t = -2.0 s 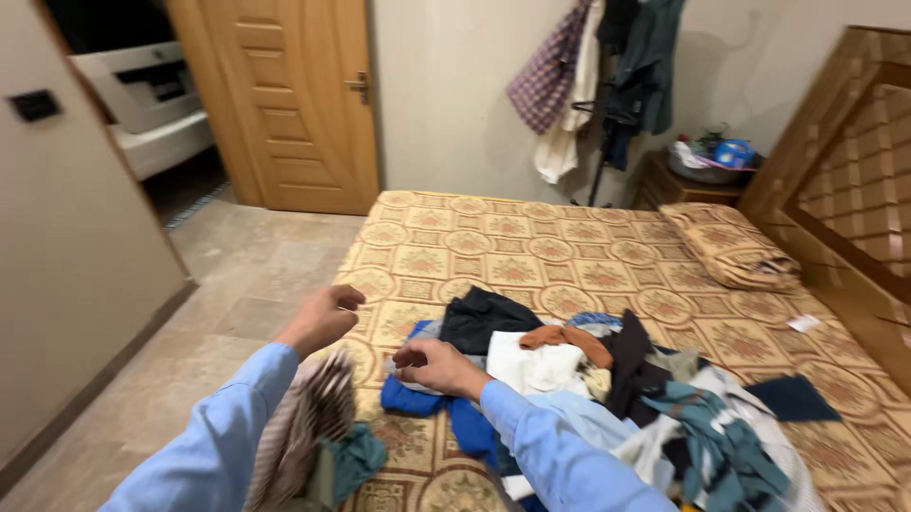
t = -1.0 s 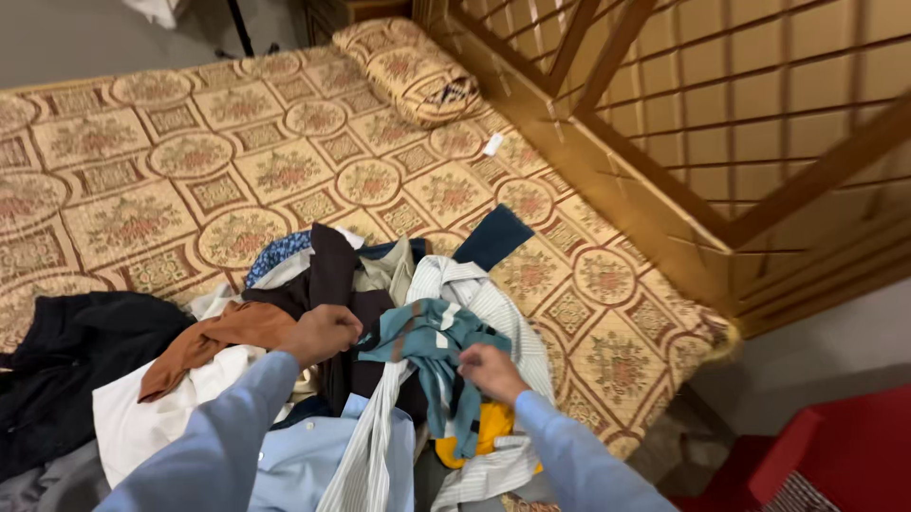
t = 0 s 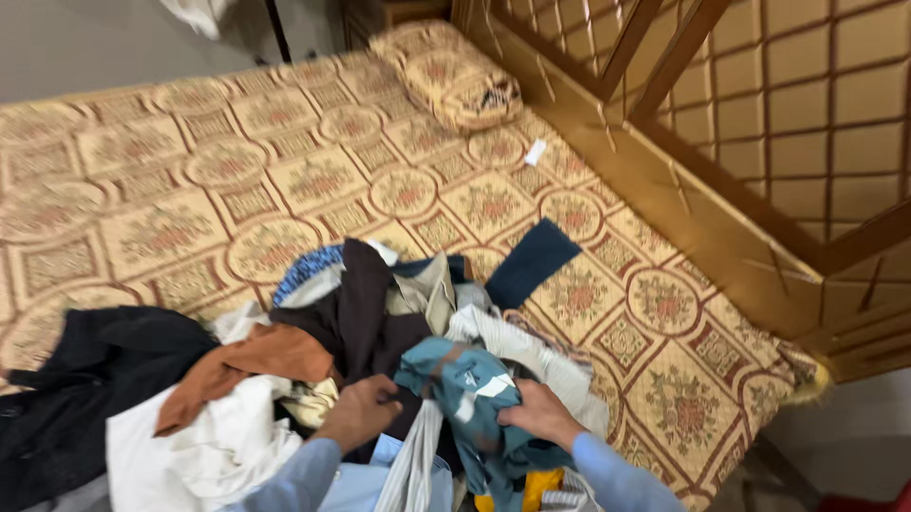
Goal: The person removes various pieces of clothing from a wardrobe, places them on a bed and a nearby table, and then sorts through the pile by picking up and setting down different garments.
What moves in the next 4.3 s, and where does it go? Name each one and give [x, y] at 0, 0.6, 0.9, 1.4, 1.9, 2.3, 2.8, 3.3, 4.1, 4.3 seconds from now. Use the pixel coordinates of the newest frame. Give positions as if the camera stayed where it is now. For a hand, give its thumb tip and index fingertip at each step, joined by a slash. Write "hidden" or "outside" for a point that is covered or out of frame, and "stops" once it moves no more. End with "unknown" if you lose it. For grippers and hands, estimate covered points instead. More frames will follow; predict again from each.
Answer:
teal striped shirt: [470, 401] outside hidden hidden hidden hidden hidden outside stops
white pinstriped shirt: [527, 363] outside hidden hidden hidden hidden hidden hidden hidden hidden
light blue shirt: [370, 486] [370, 486] [370, 486] [370, 486] [370, 486] [370, 486] [370, 486] [370, 486] [370, 486] outside
left hand: [400, 407]/[392, 389] outside unknown

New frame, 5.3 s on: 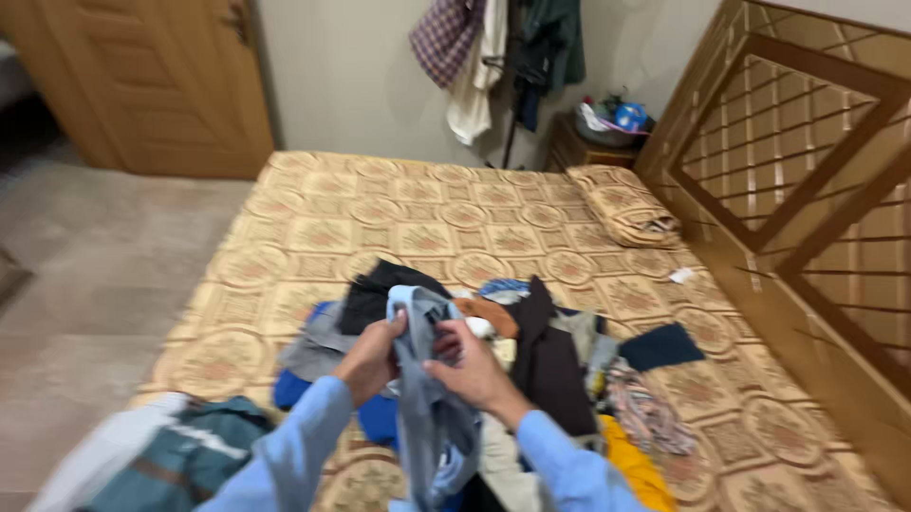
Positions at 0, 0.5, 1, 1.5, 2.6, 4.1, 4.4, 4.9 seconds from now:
light blue shirt: [430, 398] [300, 376] outside outside stops
white garment: [477, 330] [477, 330] [477, 330] [477, 330] [438, 360] outside outside outside
rust orange garment: [487, 313] [487, 313] [487, 313] [487, 313] [487, 313] [295, 214] [10, 299] outside
cream garment: [501, 351] [501, 351] [501, 351] [501, 351] [501, 351] [140, 237] outside outside
left hand: [409, 315]/[429, 327] [249, 293]/[263, 313] outside [67, 350]/[64, 334] [487, 381]/[489, 343] outside outside outside
right hand: [430, 369]/[440, 331] [368, 340]/[377, 334] [50, 341]/[66, 342] [192, 361]/[205, 335] [538, 393]/[550, 379] outside outside outside

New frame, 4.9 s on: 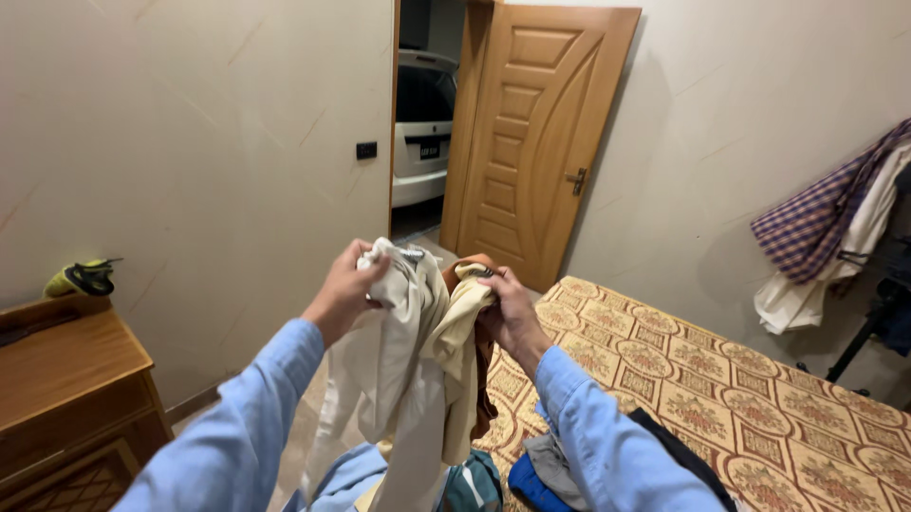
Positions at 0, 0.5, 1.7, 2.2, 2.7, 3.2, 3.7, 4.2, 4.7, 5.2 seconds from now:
white garment: [391, 363] outside stops
rust orange garment: [480, 356] [475, 458] stops
cream garment: [455, 356] [444, 504] stops
left hand: [387, 257]/[384, 259] [496, 400]/[485, 382] outside outside outside outside outside outside outside outside
right hand: [483, 277]/[486, 272] [532, 430]/[531, 426] outside outside outside outside outside outside outside outside

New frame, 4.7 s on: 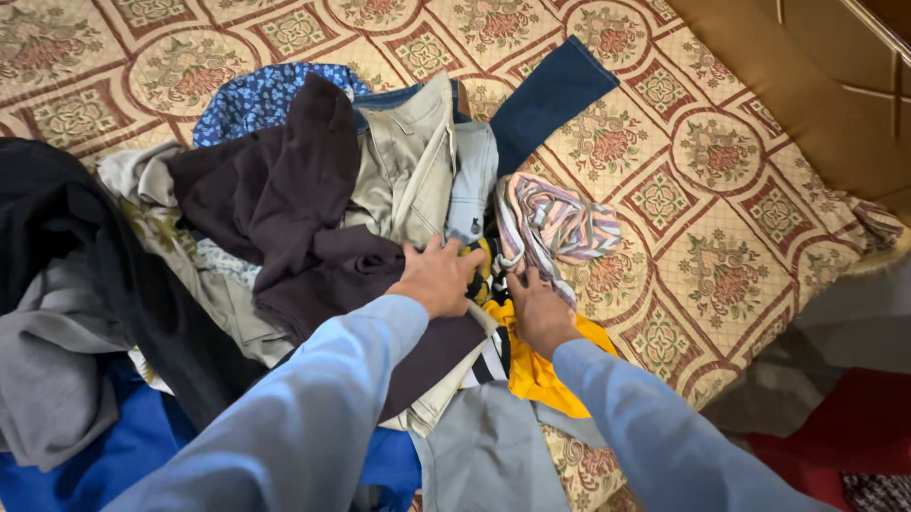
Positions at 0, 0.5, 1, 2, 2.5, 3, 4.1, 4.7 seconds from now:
black, white and yellow striped shirt: [480, 270] [497, 314] [396, 444] hidden hidden hidden hidden hidden
yellow shirt: [548, 370] [525, 402] [565, 333] hidden hidden hidden hidden hidden
pink and grey striped shirt: [555, 228] [560, 257] hidden hidden hidden outside stops
left hand: [459, 304]/[476, 266] [470, 343]/[482, 290] [423, 354]/[429, 322] unknown
right hand: [523, 321]/[510, 275] [528, 375]/[548, 314] [665, 254]/[619, 226] unknown

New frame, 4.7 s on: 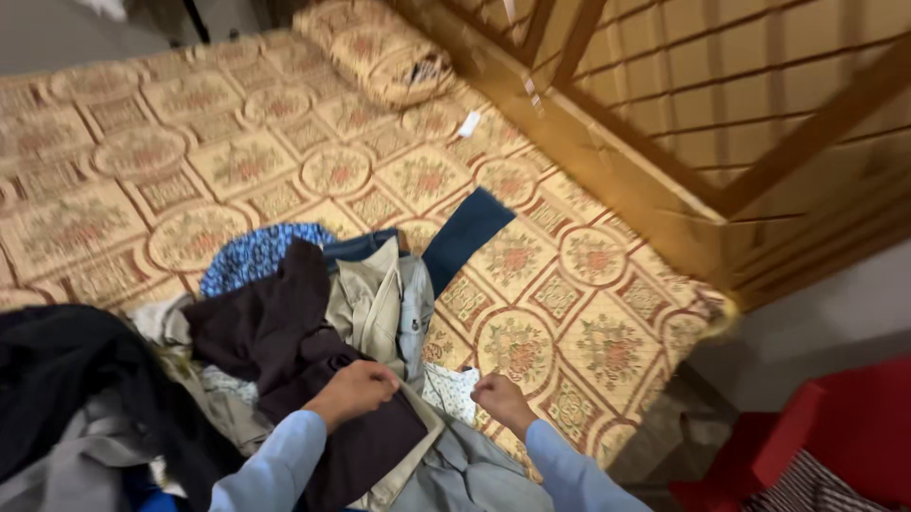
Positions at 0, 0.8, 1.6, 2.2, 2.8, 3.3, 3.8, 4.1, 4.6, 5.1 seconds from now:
white dotted shirt: [450, 391] [434, 389] [472, 161] [310, 352] outside outside outside stops
dark brown trousers: [306, 370] [306, 370] [306, 370] [306, 370] [306, 370] [306, 370] [306, 370] [306, 370] [306, 370] [330, 390]
left hand: [392, 387]/[394, 391] [405, 396]/[400, 369] [387, 318]/[417, 235] outside unknown
right hand: [475, 399]/[474, 401] [454, 358]/[439, 368] outside [565, 92]/[535, 88] outside unknown

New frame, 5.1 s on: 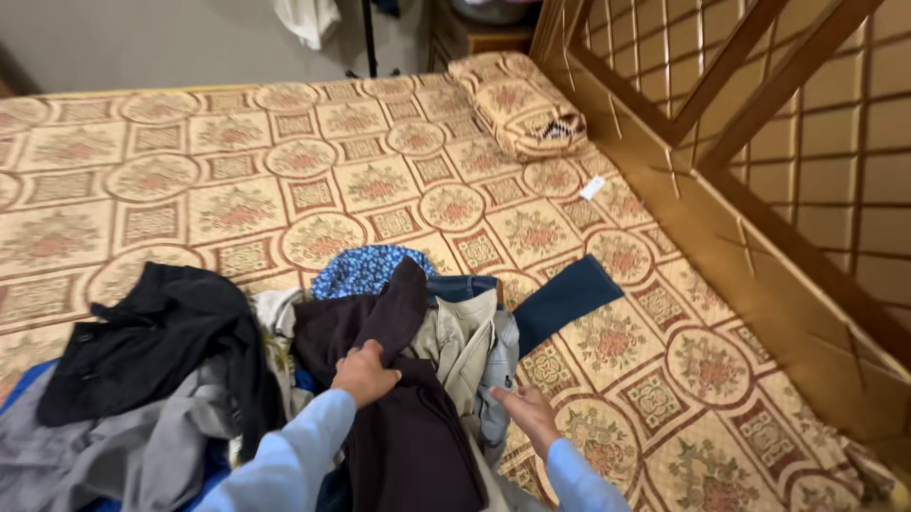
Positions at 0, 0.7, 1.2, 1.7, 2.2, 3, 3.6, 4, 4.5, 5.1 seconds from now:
dark brown trousers: [391, 398] [369, 356] outside outside outside [642, 267] stops
beige trousers: [458, 341] [449, 347] [668, 246] outside outside [684, 286] stops
pale blue-grey trousers: [498, 377] [488, 361] [695, 334] outside outside [732, 306] stops
dark blue jeans: [565, 302] [565, 302] [565, 302] [565, 302] [565, 302] [565, 302] [565, 302] [459, 359] [450, 358] [498, 314]
black trousers: [157, 341] [157, 341] [157, 341] [157, 341] [157, 341] [157, 341] [157, 341] [157, 341] [157, 341] [444, 228]
left hand: [399, 376]/[380, 352] [374, 395]/[363, 363] [433, 254]/[435, 203] outside outside [546, 255]/[530, 229] [229, 454]/[224, 434] outside/[196, 510] outside/[218, 499] [396, 295]/[421, 266]
right hand: [493, 392]/[503, 406] [452, 395]/[449, 400] [599, 317]/[548, 317] outside outside [583, 299]/[587, 306] [348, 454]/[370, 447] outside/[347, 462] outside/[303, 500] [558, 255]/[577, 227]

